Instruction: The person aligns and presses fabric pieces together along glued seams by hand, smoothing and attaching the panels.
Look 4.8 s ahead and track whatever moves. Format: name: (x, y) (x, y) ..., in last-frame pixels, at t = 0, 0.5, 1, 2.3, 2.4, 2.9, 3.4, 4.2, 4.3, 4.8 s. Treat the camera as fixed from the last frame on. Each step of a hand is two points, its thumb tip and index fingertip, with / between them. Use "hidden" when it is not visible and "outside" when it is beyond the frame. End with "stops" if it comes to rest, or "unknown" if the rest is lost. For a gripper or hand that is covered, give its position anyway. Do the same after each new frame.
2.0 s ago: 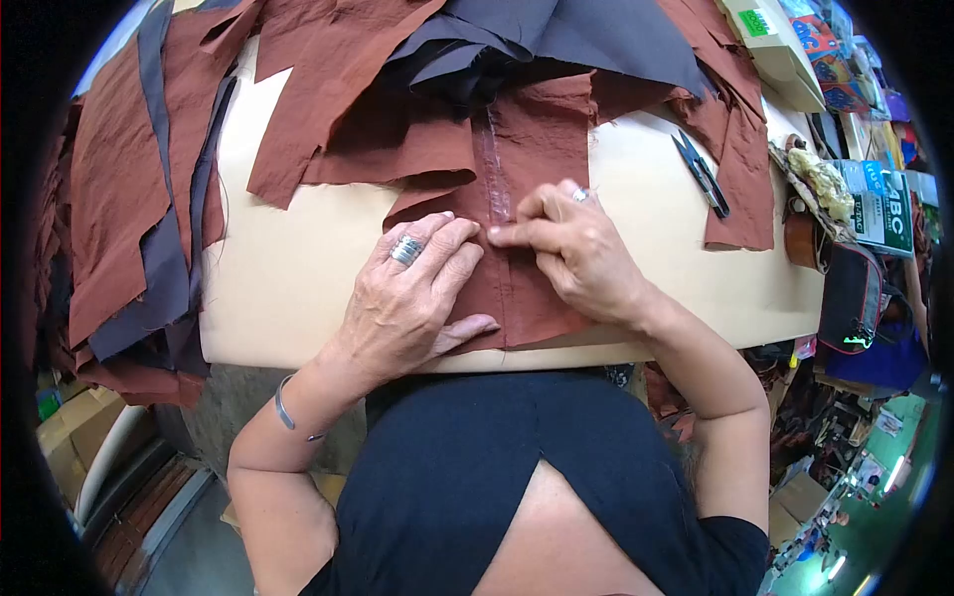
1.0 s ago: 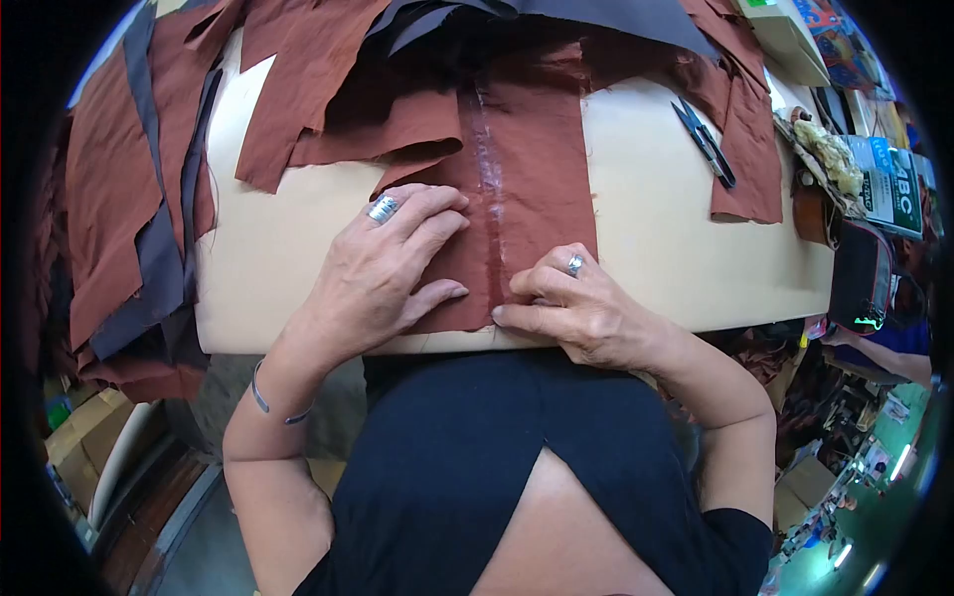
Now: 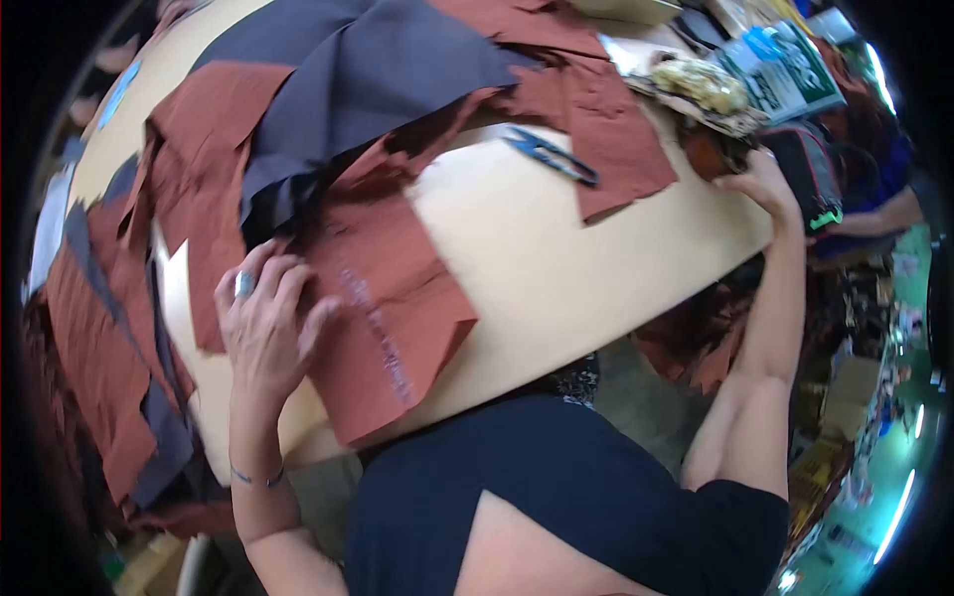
rust and dark gray sewn fabric piece: (313, 186) (308, 205) (303, 213) (307, 209) (305, 210) (308, 211) (308, 210) (304, 216) (306, 217) (319, 188)
left hand: (327, 302)/(304, 272) (304, 256)/(293, 236) (297, 235)/(283, 230) (276, 217)/(277, 199) (276, 213)/(276, 198) (278, 216)/(278, 200) (276, 213)/(280, 192) (278, 212)/(280, 195) (274, 212)/(277, 195) (261, 218)/(266, 194)
right hand: (719, 184)/(731, 155) (621, 175)/(616, 138) (350, 226)/(323, 221) (352, 232)/(313, 229) (361, 246)/(320, 248) (361, 258)/(322, 250) (371, 279)/(325, 270) (419, 374)/(377, 364) (439, 375)/(390, 369) (720, 185)/(746, 148)

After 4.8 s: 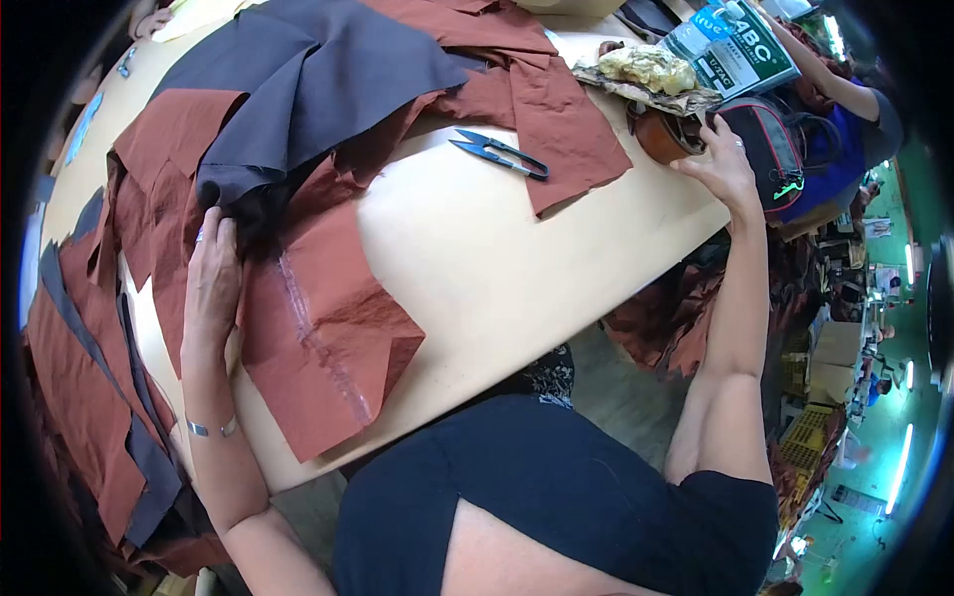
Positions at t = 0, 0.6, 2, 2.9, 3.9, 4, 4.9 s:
rust and dark gray sewn fabric piece: (276, 209) (266, 211) (252, 253) (252, 199) (226, 279) (260, 278) (188, 236)
left hand: (222, 244)/(225, 219) (230, 242)/(231, 221) (235, 264)/(233, 236) (237, 240)/(232, 213) (216, 362)/(213, 339) (220, 412)/(213, 402) unknown
right hand: (677, 166)/(700, 128) (706, 170)/(706, 146) (383, 420)/(344, 415) (320, 260)/(273, 274) (232, 235)/(158, 99) (245, 107)/(223, 22) (371, 206)/(334, 95)

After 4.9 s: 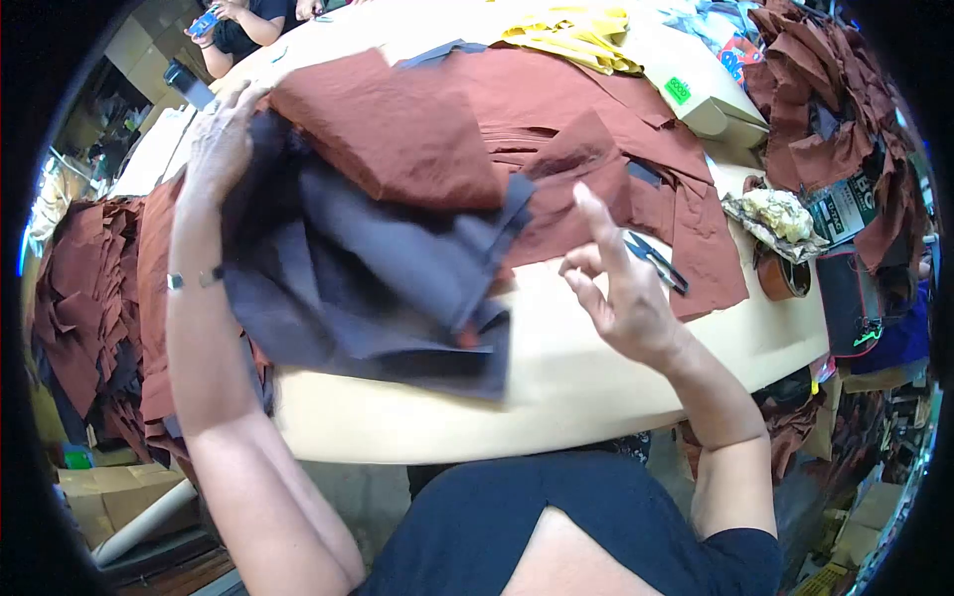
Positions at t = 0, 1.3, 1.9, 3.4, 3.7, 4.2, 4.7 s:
rust and dark gray sewn fabric piece: (380, 223) (410, 244) (429, 238) (417, 234) (423, 239) (433, 242) (437, 252)
left hand: (248, 118)/(259, 91) (438, 301)/(470, 257) (393, 237)/(402, 236) (464, 323)/(456, 276) (462, 328)/(466, 284) stops
right hand: (575, 278)/(583, 191) (616, 276)/(597, 203) (632, 271)/(621, 209) (501, 232)/(508, 159) (487, 224)/(457, 168) (773, 252)/(797, 224) (781, 308)/(799, 279)

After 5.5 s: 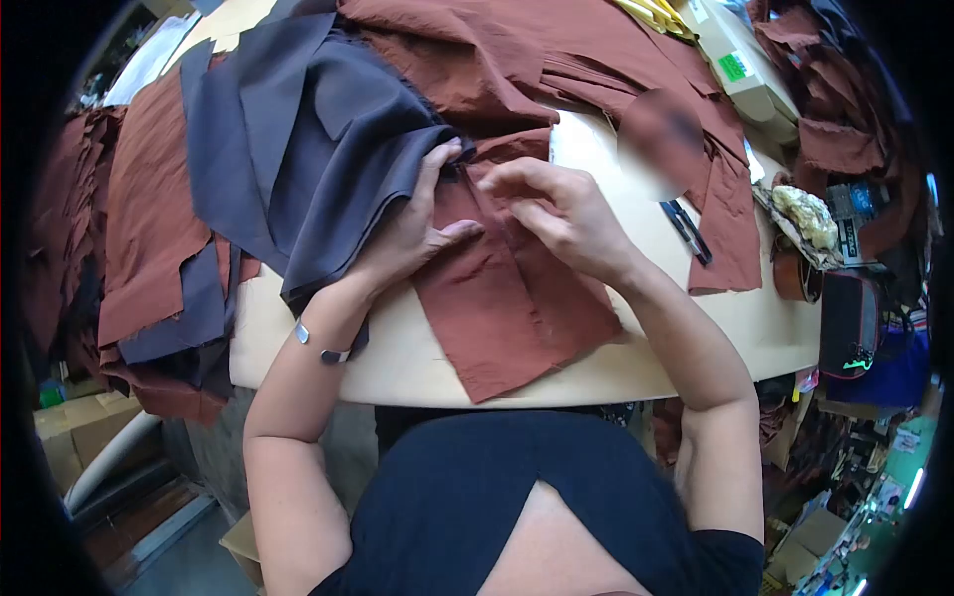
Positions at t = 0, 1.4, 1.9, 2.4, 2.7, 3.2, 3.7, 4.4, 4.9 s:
rust and dark gray sewn fabric piece: (425, 149) (424, 151) (426, 147) (433, 151) (443, 147) (439, 151) (436, 154) (437, 167) (440, 171)
left hand: (476, 227)/(460, 144) (458, 211)/(458, 150) (455, 209)/(458, 150) stops
right hand: (511, 209)/(490, 187) (510, 214)/(486, 202) (517, 234)/(488, 216) (524, 265)/(495, 239) (720, 259)/(720, 229) (786, 312)/(805, 292) (784, 287)/(788, 264) (541, 293)/(510, 288) (536, 313)/(511, 299)

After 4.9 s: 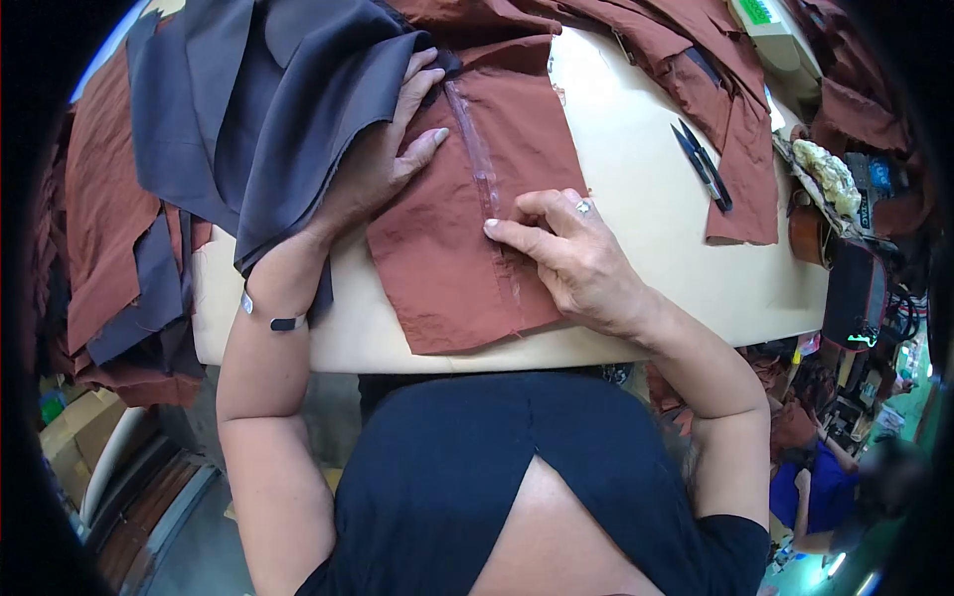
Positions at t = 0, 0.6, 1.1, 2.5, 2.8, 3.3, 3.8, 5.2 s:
rust and dark gray sewn fabric piece: (410, 89) (415, 93) (414, 79) (394, 78) (390, 84) (395, 85) (395, 85) (425, 68)
left hand: (433, 131)/(441, 68) (441, 132)/(435, 63) (436, 127)/(443, 70) (442, 150)/(423, 79) (446, 149)/(419, 61) (437, 151)/(424, 63) (434, 141)/(425, 63) (415, 131)/(423, 67)
right hand: (534, 260)/(503, 244) (540, 336)/(512, 317) (678, 283)/(664, 259) (490, 110)/(452, 96) (474, 106)/(439, 86) (496, 137)/(456, 127) (482, 114)/(447, 95) (812, 262)/(833, 241)

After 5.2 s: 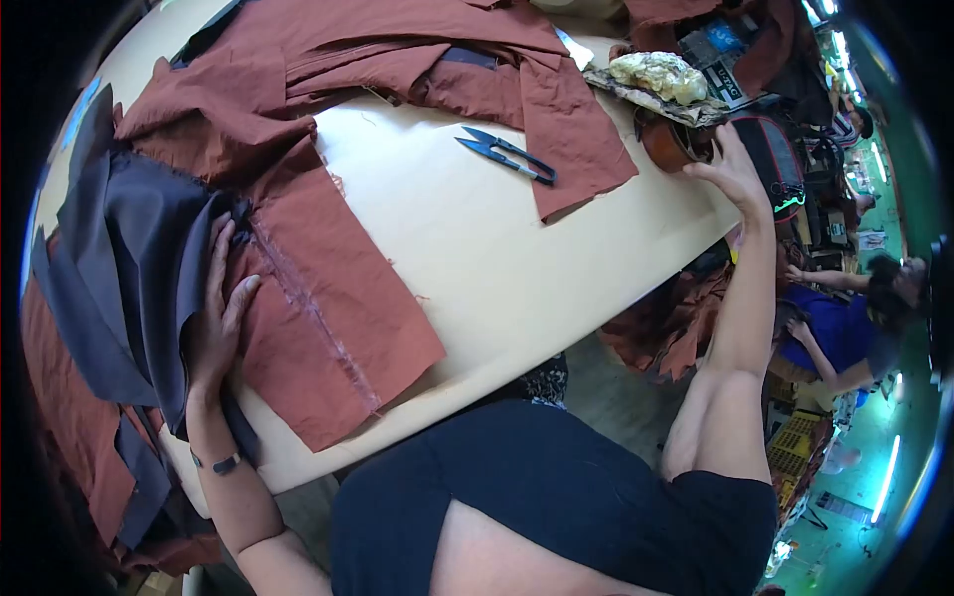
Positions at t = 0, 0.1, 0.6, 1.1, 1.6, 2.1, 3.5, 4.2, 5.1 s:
rust and dark gray sewn fabric piece: (231, 223) (232, 221) (220, 244) (222, 249) (221, 262) (218, 272) (210, 251) (181, 258) (204, 240)
left hand: (249, 277)/(229, 223) (251, 276)/(231, 221) (257, 275)/(229, 220) (262, 271)/(230, 219) (260, 281)/(224, 223) (260, 281)/(225, 223) (259, 278)/(230, 220) (237, 280)/(236, 255) unknown
right hand: (687, 167)/(701, 132) (697, 182)/(713, 148) (338, 267)/(301, 273) (335, 307)/(303, 324) (340, 326)/(308, 335) (379, 400)/(357, 410) (325, 304)/(284, 305) (182, 111)/(162, 57) (499, 188)/(502, 108)

